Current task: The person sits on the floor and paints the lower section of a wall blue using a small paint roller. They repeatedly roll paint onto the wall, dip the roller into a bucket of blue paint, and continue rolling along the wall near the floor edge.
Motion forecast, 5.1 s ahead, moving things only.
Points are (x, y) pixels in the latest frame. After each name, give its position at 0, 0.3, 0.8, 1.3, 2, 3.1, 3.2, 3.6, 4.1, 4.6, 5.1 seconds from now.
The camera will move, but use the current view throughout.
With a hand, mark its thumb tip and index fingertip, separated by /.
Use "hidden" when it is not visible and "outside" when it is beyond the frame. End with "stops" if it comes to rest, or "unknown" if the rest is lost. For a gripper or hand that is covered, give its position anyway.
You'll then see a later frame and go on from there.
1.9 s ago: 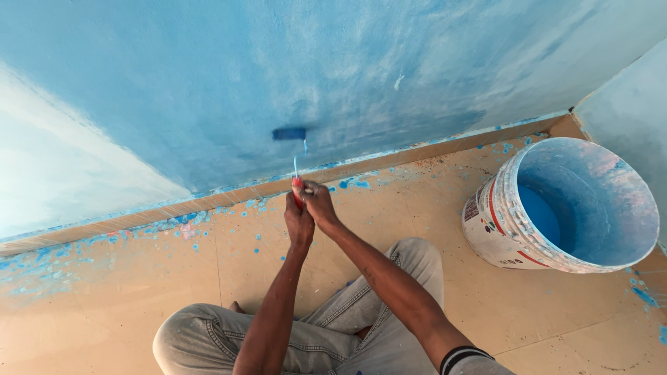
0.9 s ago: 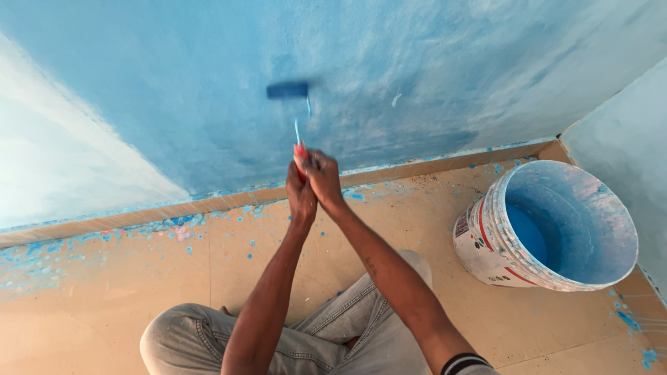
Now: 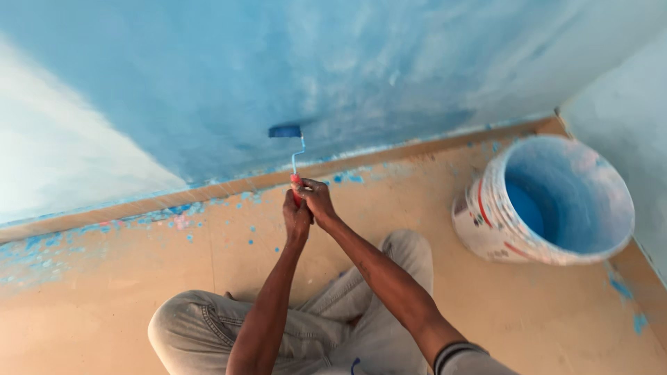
small paint roller with red handle: (294, 159) (379, 176) (525, 193) (512, 216) (561, 196) (537, 209) (521, 213) (512, 220) (567, 210) (650, 184) outside
left hand: (305, 196)/(304, 190) (320, 245)/(309, 218) (270, 242)/(257, 223) (264, 252)/(250, 231) (272, 244)/(259, 224) (268, 244)/(254, 224) (262, 247)/(248, 225) (261, 252)/(246, 232) (273, 243)/(261, 222) (282, 230)/(268, 209) (289, 228)/(273, 208)
right hand: (294, 186)/(292, 185) (368, 204)/(360, 194) (544, 216)/(546, 208) (531, 225)/(529, 224) (577, 220)/(594, 217) (553, 222)/(563, 222) (539, 224)/(541, 222) (529, 232)/(535, 229) (582, 236)/(593, 234) (656, 219)/outside outside

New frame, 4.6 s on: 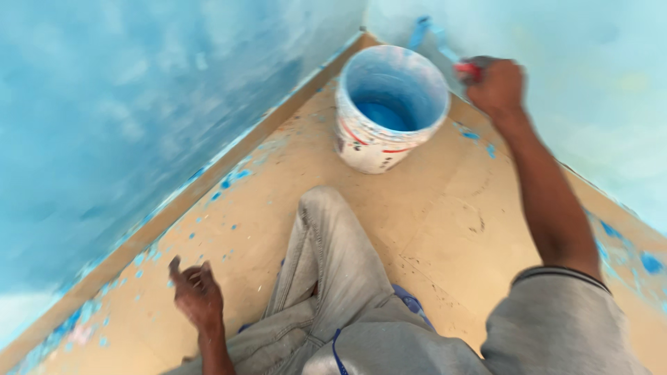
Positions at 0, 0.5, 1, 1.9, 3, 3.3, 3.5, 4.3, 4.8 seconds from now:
small paint roller with red handle: (445, 51) (482, 20) (465, 37) (433, 73) (296, 138) (233, 202) (229, 203) (221, 198) (217, 190)
left hand: (205, 264)/(177, 256) (212, 258)/(181, 251) (209, 257)/(182, 252) (200, 261)/(172, 257) (248, 236)/(229, 229) (263, 239)/(237, 231) (261, 235)/(233, 234) (248, 210)/(241, 209) (245, 203)/(234, 203)
right hand: (461, 74)/(463, 62) (493, 54)/(496, 64) (471, 80)/(473, 76) (447, 97)/(455, 100) (302, 155)/(292, 161) (241, 219)/(238, 223) (241, 221)/(239, 226) (234, 213)/(230, 215) (230, 205)/(226, 207)

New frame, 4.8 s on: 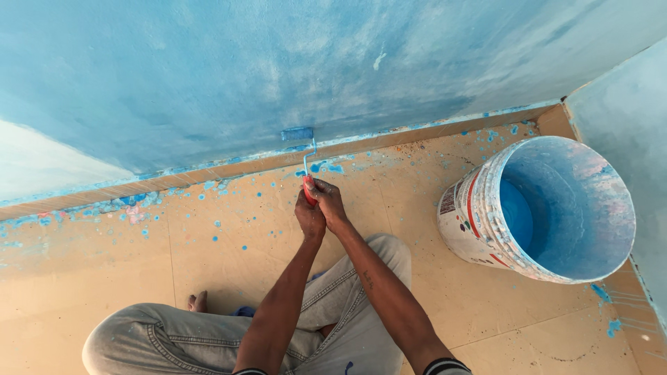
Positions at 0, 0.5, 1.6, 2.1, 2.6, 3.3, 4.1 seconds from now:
small paint roller with red handle: (305, 161) (306, 135) outside outside outside (273, 97) (297, 32)
left hand: (320, 189)/(311, 182) (320, 169)/(313, 158) (336, 9)/(325, 6) outside outside (291, 138)/(285, 130) (312, 99)/(304, 87)
right hand: (307, 182)/(303, 180) (309, 163)/(305, 159) outside outside unknown

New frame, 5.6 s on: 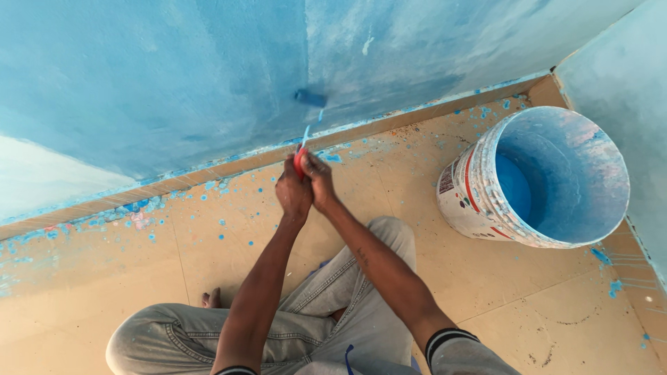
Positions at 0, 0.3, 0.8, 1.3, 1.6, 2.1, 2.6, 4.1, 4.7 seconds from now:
small paint roller with red handle: (306, 130) (315, 123) (286, 155) (312, 142) (279, 155) (362, 126) (288, 152) (404, 102) (374, 115)
left hand: (305, 161)/(291, 150) (312, 159)/(297, 146) (285, 189)/(273, 172) (306, 174)/(295, 163) (275, 188)/(264, 171) (350, 156)/(341, 138) (287, 184)/(275, 171) (388, 131)/(378, 113) (362, 145)/(352, 130)
right hand: (302, 153)/(294, 145) (310, 148)/(301, 141) (283, 170)/(271, 168) (308, 156)/(296, 153) (276, 165)/(265, 165) (354, 137)/(342, 140) (285, 164)/(276, 165) (392, 118)/(385, 125) (366, 129)/(358, 136)

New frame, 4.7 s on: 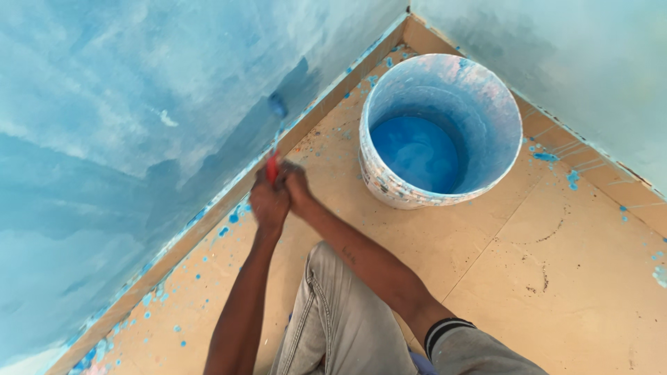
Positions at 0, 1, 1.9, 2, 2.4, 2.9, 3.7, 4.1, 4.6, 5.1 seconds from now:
small paint roller with red handle: (276, 138) (197, 227) (210, 219) (219, 207) (247, 155) (226, 212) (218, 206) (177, 162) (210, 194) (140, 144)
left hand: (282, 171)/(265, 162) (215, 262)/(201, 255) (230, 251)/(224, 245) (237, 238)/(231, 232) (264, 195)/(260, 186) (260, 231)/(257, 229) (247, 224)/(241, 220) (221, 199)/(211, 192) (243, 215)/(238, 211) (206, 178)/(199, 173)
right hand: (277, 154)/(274, 165) (203, 245)/(196, 247) (215, 237)/(212, 245) (221, 224)/(220, 231) (252, 179)/(250, 184) (236, 229)/(241, 224) (229, 224)/(230, 220) (199, 198)/(197, 190) (226, 214)/(225, 210) (178, 183)/(174, 172)

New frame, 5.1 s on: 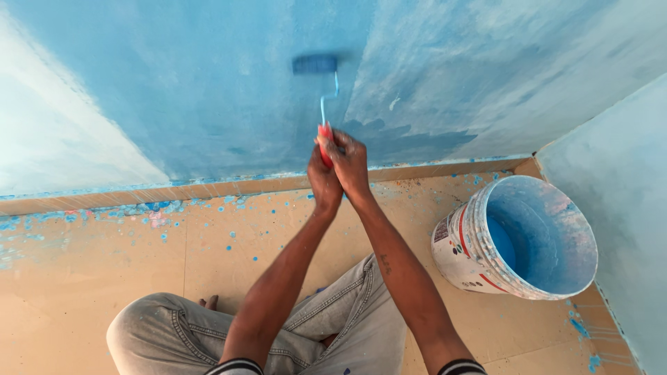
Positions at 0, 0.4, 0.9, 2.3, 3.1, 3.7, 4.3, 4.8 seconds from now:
small paint roller with red handle: (322, 104) (314, 121) (276, 128) (300, 16) outside (275, 70) outside (267, 16)
left hand: (337, 154)/(333, 147) (333, 158)/(333, 146) (288, 168)/(280, 156) (286, 84)/(280, 69) (310, 49)/(305, 34) (281, 116)/(276, 110) outside (282, 82)/(281, 77)
right hand: (322, 142)/(321, 134) (323, 153)/(322, 141) (275, 159)/(273, 149) (284, 66)/(280, 53) (301, 21)/(295, 10) (271, 105)/(268, 94) outside (266, 65)/(263, 54)

